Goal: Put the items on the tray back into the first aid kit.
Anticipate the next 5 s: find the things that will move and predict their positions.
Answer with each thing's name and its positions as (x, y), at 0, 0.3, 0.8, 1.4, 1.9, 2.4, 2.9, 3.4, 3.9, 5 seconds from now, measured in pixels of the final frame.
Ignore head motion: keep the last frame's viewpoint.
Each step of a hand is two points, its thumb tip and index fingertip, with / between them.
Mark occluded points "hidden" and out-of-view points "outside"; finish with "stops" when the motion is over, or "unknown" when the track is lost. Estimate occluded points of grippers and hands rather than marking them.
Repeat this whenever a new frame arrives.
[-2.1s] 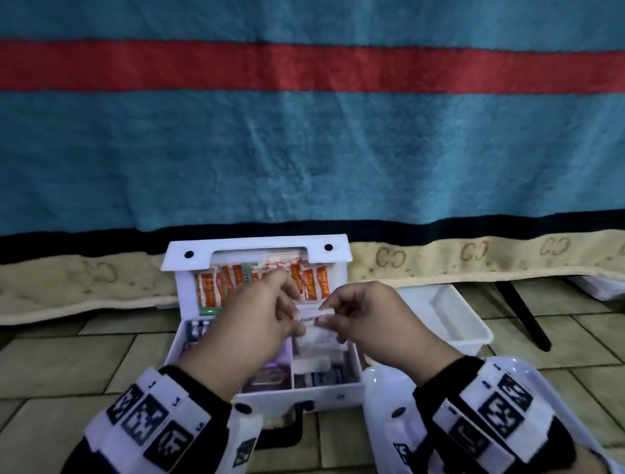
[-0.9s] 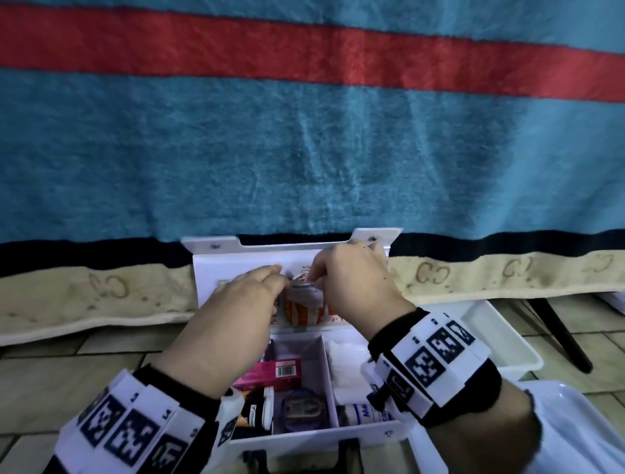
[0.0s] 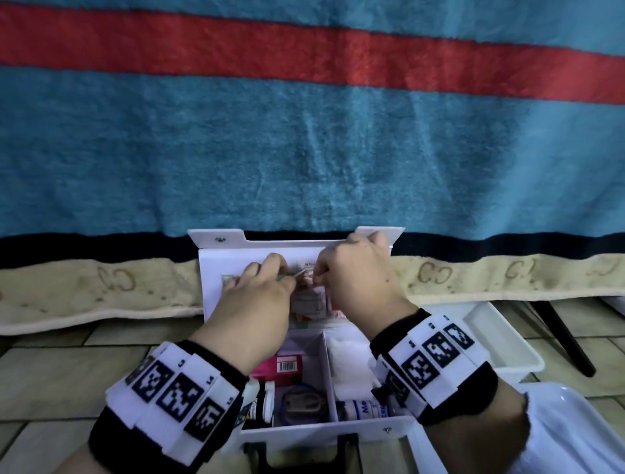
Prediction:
white alcohol pad packet: hidden outside outside outside (365, 315) (340, 290) (337, 303) stops
orange adhesive bandage strips: hidden outside outside outside outside outside outside outside (445, 432) (333, 276)
left hand: (275, 300)/(293, 285) (287, 297)/(297, 270) (311, 347)/(308, 313) (301, 329)/(301, 292) (305, 312)/(315, 276) (283, 319)/(313, 269) (290, 309)/(314, 263) (324, 340)/(322, 304) (310, 337)/(306, 296) (318, 321)/(319, 271)
right hand: (321, 274)/(313, 273) (425, 317)/(415, 311) outside outside (362, 308)/(363, 315) (345, 277)/(329, 277) (338, 278)/(330, 279) (480, 439)/(454, 405) (439, 417)/(436, 423) (329, 269)/(327, 265)

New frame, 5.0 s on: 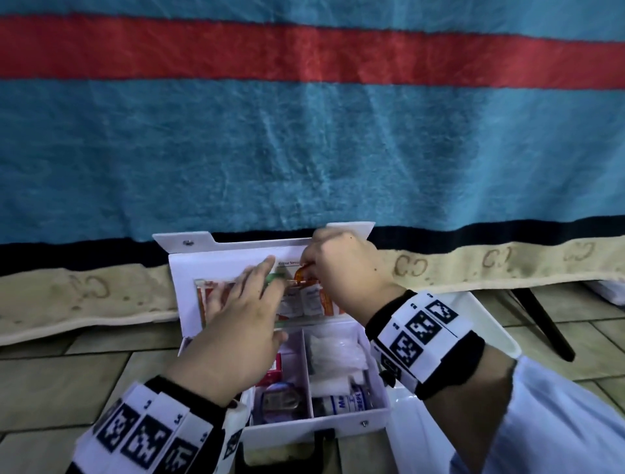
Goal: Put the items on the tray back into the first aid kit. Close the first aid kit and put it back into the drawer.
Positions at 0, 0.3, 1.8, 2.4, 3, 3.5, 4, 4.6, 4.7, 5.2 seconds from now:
white first aid kit: (283, 334) (280, 334) (280, 346) (280, 346) (276, 341) (277, 340) (279, 338) (277, 375) (278, 396) (281, 397)
orange adhesive bandage strips: (306, 274) (302, 258) hidden hidden hidden hidden hidden hidden hidden hidden
orange adhesive bandage strips: hidden hidden (496, 448) (374, 333) (281, 281) (286, 287) hidden hidden hidden hidden
left hand: (292, 319)/(291, 269) (292, 327)/(291, 272) (293, 327)/(286, 268) (282, 331)/(286, 275) (279, 331)/(288, 279) (282, 323)/(288, 277) (278, 301)/(286, 269) (176, 302)/(184, 307) (178, 383)/(191, 381) (188, 472)/(210, 406)
right hand: (302, 267)/(301, 263) (309, 248)/(311, 242) (491, 468)/(485, 425) (374, 338)/(377, 348) (294, 276)/(282, 278) (291, 279)/(282, 285) (329, 274)/(318, 269) (340, 288)/(354, 288) (353, 369)/(371, 361) (366, 450)/(345, 409)

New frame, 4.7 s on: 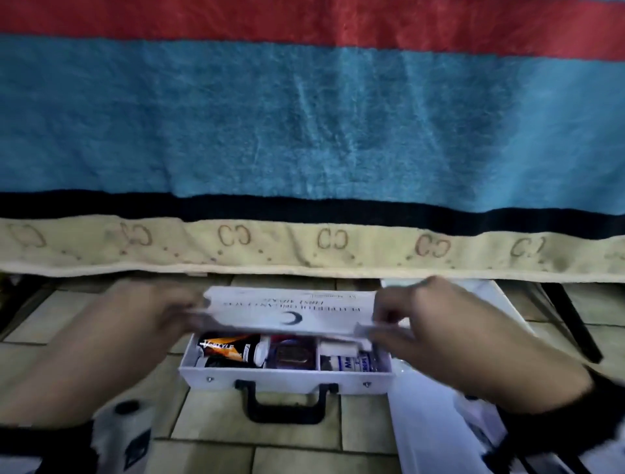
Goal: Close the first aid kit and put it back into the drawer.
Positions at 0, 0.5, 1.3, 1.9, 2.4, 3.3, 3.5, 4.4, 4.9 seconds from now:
white first aid kit: (288, 340) (291, 346) (283, 332) (276, 327) stops
white plastic container: (469, 308) (469, 308) (469, 308) (478, 315) (477, 301) (478, 317) (469, 320) (491, 325) (474, 326)
clear plastic lid: hidden hidden hidden hidden hidden (592, 337) (497, 329) (491, 320) (485, 320)
left hand: (204, 320)/(215, 319) (208, 396)/(230, 346) (216, 377)/(218, 325) (411, 329)/(430, 322) (407, 285)/(419, 281) (419, 310)/(403, 299) (400, 325)/(390, 303) (426, 315)/(416, 301) (418, 325)/(396, 289)
right hand: (359, 325)/(377, 322) (364, 404)/(350, 367) (386, 393)/(364, 361) (521, 355)/(509, 357) (527, 356)/(519, 356) outside (538, 307)/(546, 306) (504, 298)/(498, 305) (501, 297)/(502, 296)

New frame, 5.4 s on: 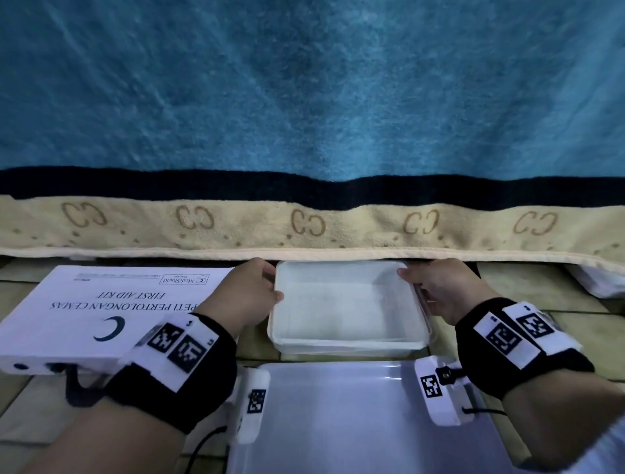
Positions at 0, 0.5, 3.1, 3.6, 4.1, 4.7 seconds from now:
white first aid kit: (117, 317) (117, 317) (127, 319) outside hidden outside
white plastic container: (346, 309) (346, 309) (334, 327) stops
clear plastic lid: (350, 302) (348, 302) (336, 318) stops
left hand: (280, 292)/(276, 275) (279, 288)/(275, 271) (17, 321)/(36, 331) outside outside outside
right hand: (397, 275)/(403, 276) (393, 282)/(400, 277) outside/(164, 441) outside unknown

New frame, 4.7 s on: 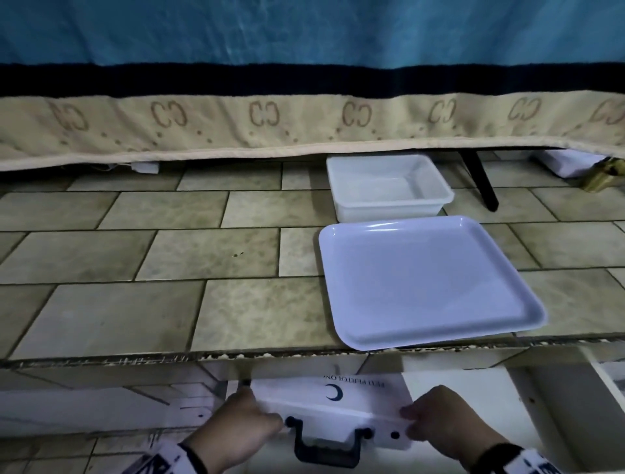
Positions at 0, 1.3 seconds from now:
white first aid kit: (332, 406) (438, 430)
white plastic container: (387, 187) (622, 314)
clear plastic lid: (389, 179) outside
left hand: (280, 419)/(301, 397) (589, 364)/(604, 317)
right hand: (400, 423)/(396, 414) outside

